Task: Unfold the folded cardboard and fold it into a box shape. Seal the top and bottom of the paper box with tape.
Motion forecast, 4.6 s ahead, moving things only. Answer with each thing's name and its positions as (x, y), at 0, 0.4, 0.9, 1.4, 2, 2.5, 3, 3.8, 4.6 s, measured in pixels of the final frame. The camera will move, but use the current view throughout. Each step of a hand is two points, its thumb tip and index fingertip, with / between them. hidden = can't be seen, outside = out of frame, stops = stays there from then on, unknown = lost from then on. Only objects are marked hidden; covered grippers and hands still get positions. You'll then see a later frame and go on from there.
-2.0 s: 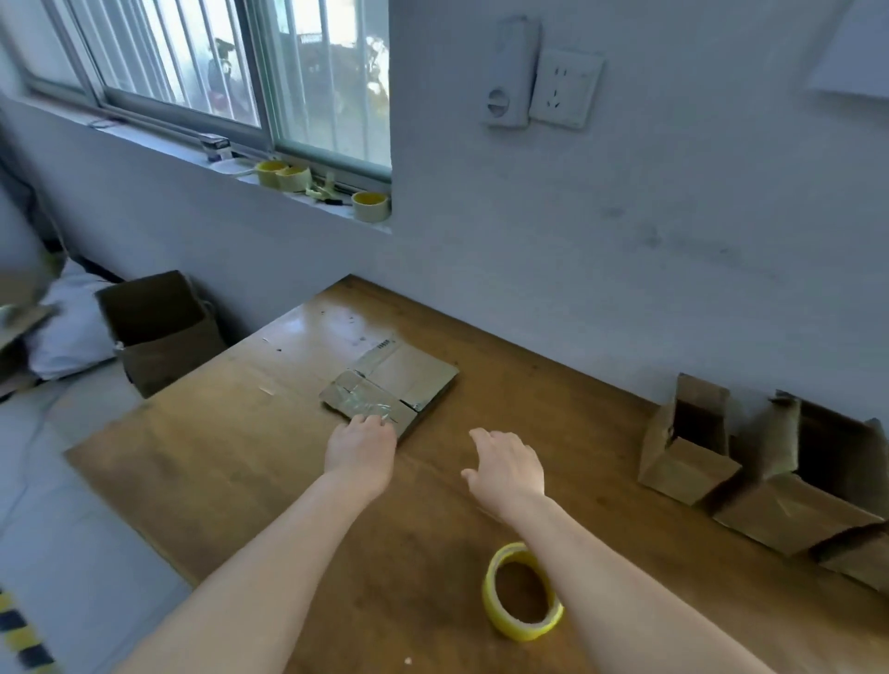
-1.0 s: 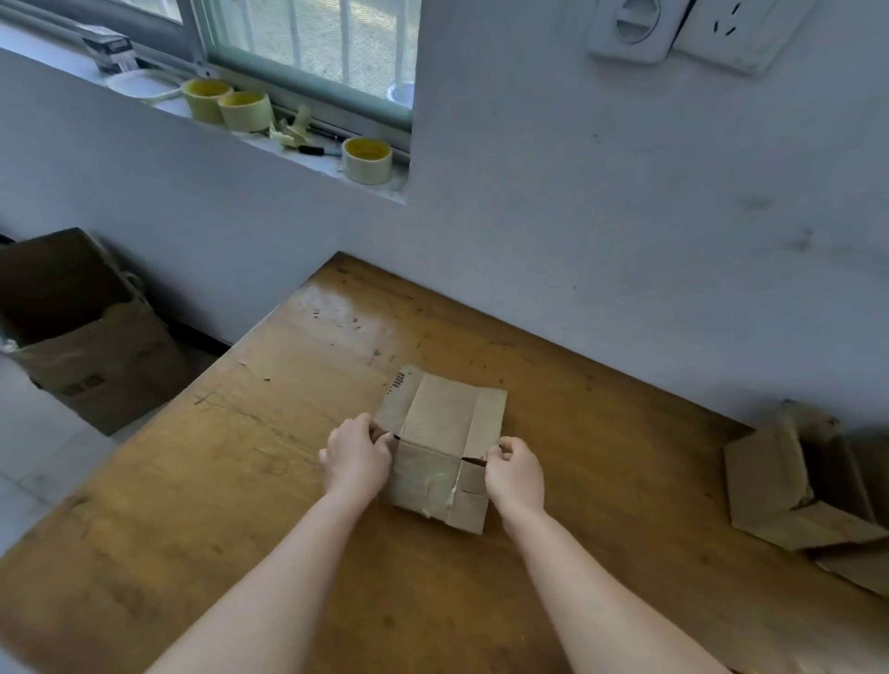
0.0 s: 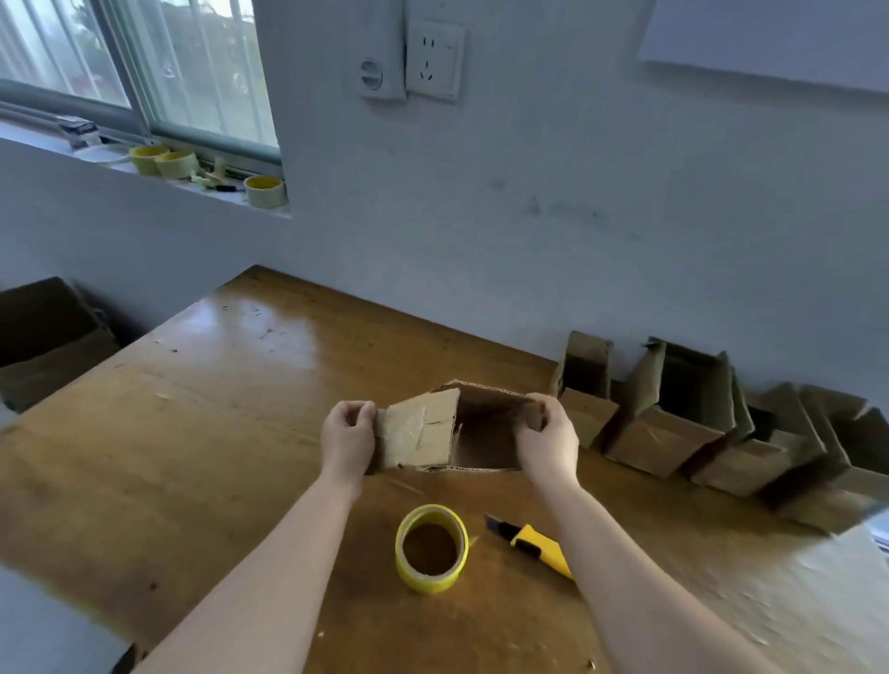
small brown cardboard box: (456, 428) (490, 465) (480, 414) (478, 403) (474, 409) (459, 405) (428, 408) (442, 393) (422, 394)
yellow tape roll: (432, 548) (432, 548) (432, 548) (432, 548) (432, 548) (432, 548) (432, 548) (436, 437) (444, 397)
left hand: (368, 403)/(374, 408) (451, 385)/(455, 414) (438, 371)/(441, 387) (471, 401)/(462, 414) (458, 416)/(467, 385) (444, 412)/(438, 389) (408, 421)/(406, 403) (438, 424)/(426, 413) (416, 394)/(421, 397)
right hand: (524, 419)/(530, 395) (553, 430)/(558, 408) (538, 406)/(559, 376) (493, 406)/(512, 391) (485, 431)/(488, 425) (477, 430)/(495, 393) (454, 422)/(447, 407) (455, 430)/(447, 410) (426, 382)/(437, 396)

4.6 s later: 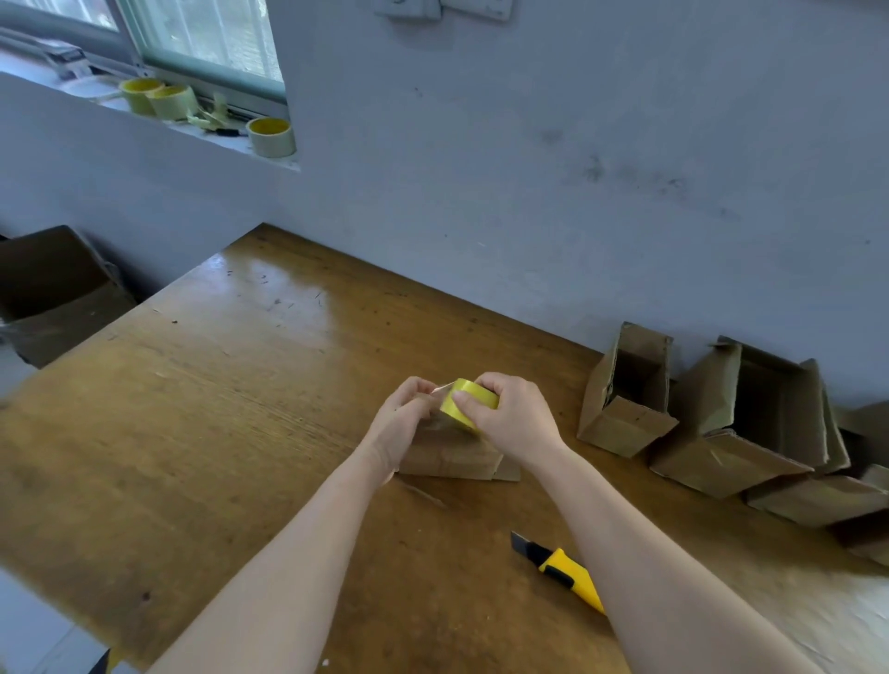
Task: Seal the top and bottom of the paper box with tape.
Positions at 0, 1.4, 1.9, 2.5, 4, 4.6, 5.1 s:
small brown cardboard box: (451, 442) (473, 354) (516, 380) stops
yellow tape roll: (472, 406) (501, 420) (507, 473) (490, 434) (488, 420) (497, 413) (499, 418)
left hand: (439, 401)/(444, 403) (420, 374)/(420, 381) (392, 342)/(406, 375) (423, 409)/(442, 401) (437, 405)/(433, 387) (454, 397)/(439, 374) (446, 403)/(454, 390)
right hand: (452, 389)/(464, 405) (496, 373)/(496, 391) (491, 411)/(488, 424) (495, 372)/(490, 385) (480, 373)/(512, 417) (500, 366)/(506, 403) (502, 371)/(510, 409)

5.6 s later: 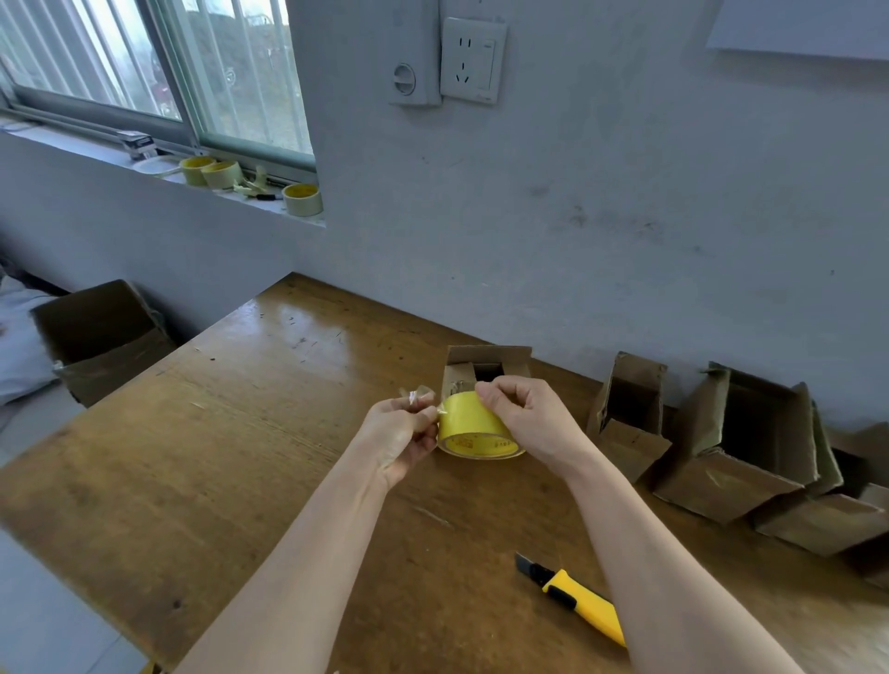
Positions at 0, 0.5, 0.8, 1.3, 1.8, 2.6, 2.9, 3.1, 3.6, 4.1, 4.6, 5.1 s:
yellow tape roll: (479, 427) (484, 426) (488, 436) (489, 453) (481, 427) (480, 435) (494, 434) (488, 442) (508, 421) (535, 393) (532, 395) (523, 394)
left hand: (434, 418)/(436, 402) (439, 409)/(452, 378) (441, 409)/(459, 377) (437, 401)/(439, 395) (455, 388)/(450, 390) (445, 394)/(445, 378) (434, 371)/(442, 357) (417, 367)/(426, 355) (465, 408)/(455, 390) (478, 395)/(495, 355) (479, 376)/(492, 347) (475, 416)/(491, 373)
right hand: (475, 383)/(485, 419) (489, 372)/(488, 408) (489, 377)/(478, 407) (474, 394)/(485, 428) (472, 390)/(486, 424) (485, 417)/(481, 428) (480, 416)/(488, 428) (478, 416)/(489, 428) (478, 414)/(497, 409) (506, 365)/(527, 365) (504, 365)/(525, 370) (496, 379)/(512, 378)

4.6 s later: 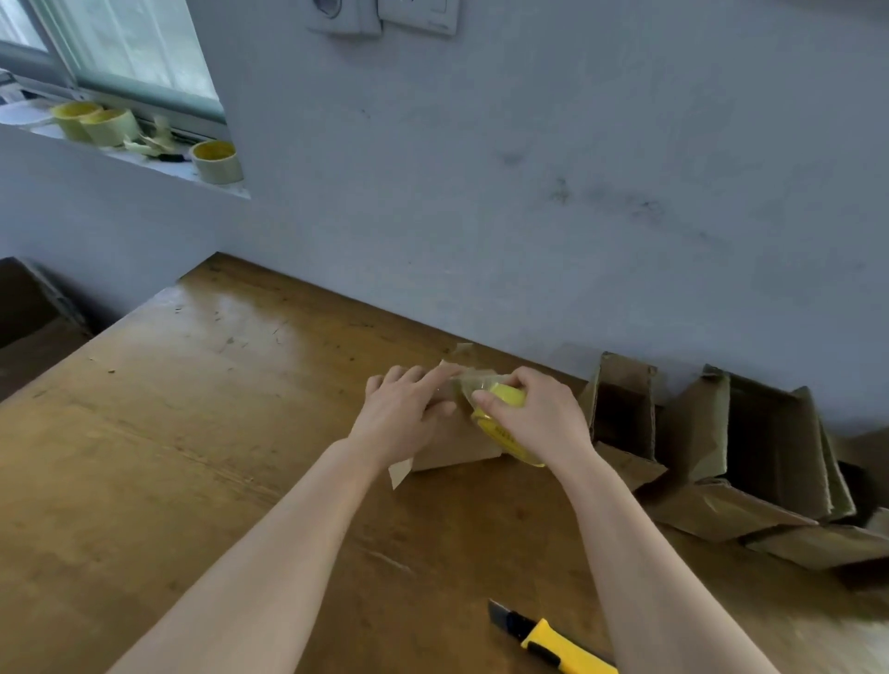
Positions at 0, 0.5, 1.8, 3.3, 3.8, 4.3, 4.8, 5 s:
small brown cardboard box: (451, 424) (463, 440) (400, 558) (400, 538) (396, 553) (425, 540) (432, 536) (437, 539)
yellow tape roll: (507, 422) (497, 419) (465, 524) (388, 498) (393, 497) (406, 492) (474, 522) (490, 530)
left hand: (443, 395)/(458, 359) (439, 440)/(457, 390) (385, 486)/(379, 505) (355, 491)/(353, 505) (351, 499)/(367, 498) (373, 476)/(387, 457) stops
right hand: (473, 388)/(499, 390) (463, 403)/(482, 397) (406, 510)/(457, 497) (348, 473)/(386, 478) (357, 465)/(397, 493) (367, 467)/(402, 482) (432, 471)/(456, 489) (459, 488)/(473, 505)

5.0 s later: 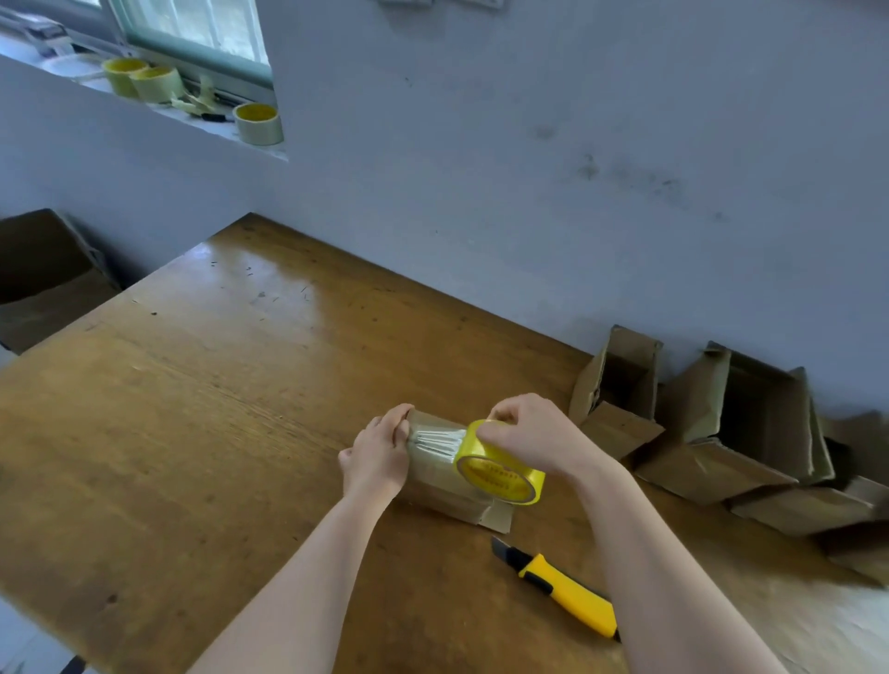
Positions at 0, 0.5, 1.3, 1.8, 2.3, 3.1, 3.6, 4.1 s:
small brown cardboard box: (450, 472) (452, 467) (435, 447) (414, 436) (418, 433) (410, 428) stops
yellow tape roll: (500, 463) (557, 506) (507, 521) (451, 520) (457, 534) (437, 532) (430, 533) (411, 542)
yellow and black utility knife: (567, 593) (567, 593) (567, 593) (567, 593) (567, 593) (567, 593) (536, 572) (504, 515)
left hand: (393, 418)/(408, 402) (396, 418)/(405, 399) (468, 465)/(466, 421) (416, 450)/(416, 397) (439, 465)/(414, 391) (422, 484)/(421, 483) (422, 491)/(414, 478) (414, 489)/(409, 484)
right hand: (475, 425)/(486, 442) (501, 441)/(541, 480) (481, 456)/(491, 490) (433, 495)/(433, 511) (415, 498)/(433, 516) (420, 520)/(433, 492) (523, 576)/(533, 551) (443, 483)/(464, 499)

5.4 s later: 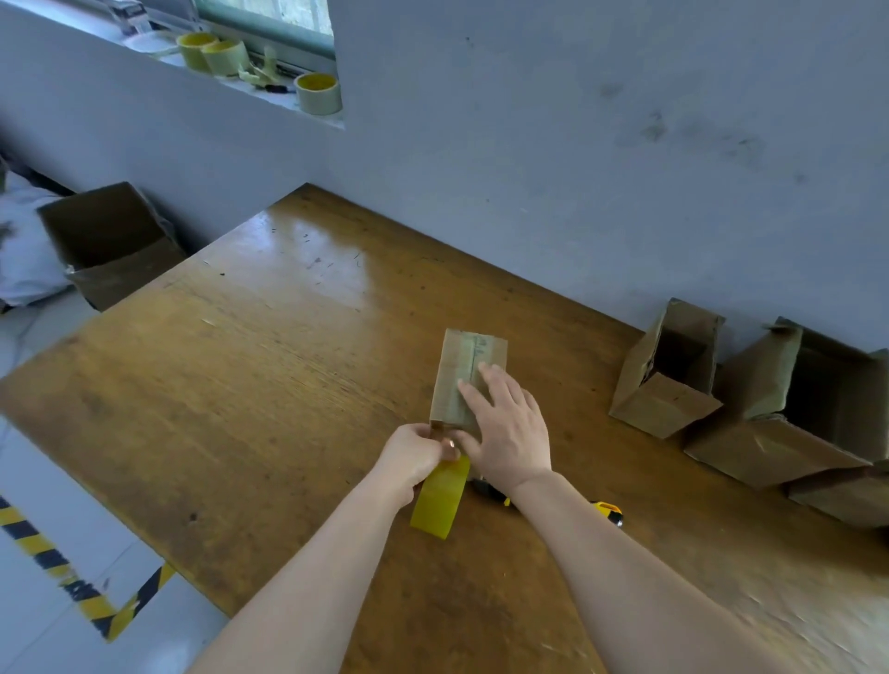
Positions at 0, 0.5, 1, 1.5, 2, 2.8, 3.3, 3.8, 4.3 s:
small brown cardboard box: (467, 389) (468, 391) (464, 398) (460, 402) (440, 409) (432, 397) stops
yellow tape roll: (440, 496) (435, 510) (414, 530) stops
left hand: (459, 445)/(454, 432) (462, 458)/(467, 456) (454, 438)/(431, 417) (421, 396)/(411, 351) (434, 374)/(427, 354) (411, 437)/(407, 448) (417, 452)/(409, 471) (430, 455)/(407, 443) (433, 447)/(426, 439)
right hand: (451, 426)/(462, 375) (454, 424)/(461, 381) (453, 440)/(463, 385) (463, 399)/(507, 346) (472, 406)/(475, 399) (436, 426)/(431, 382) (430, 419)/(424, 388) stops

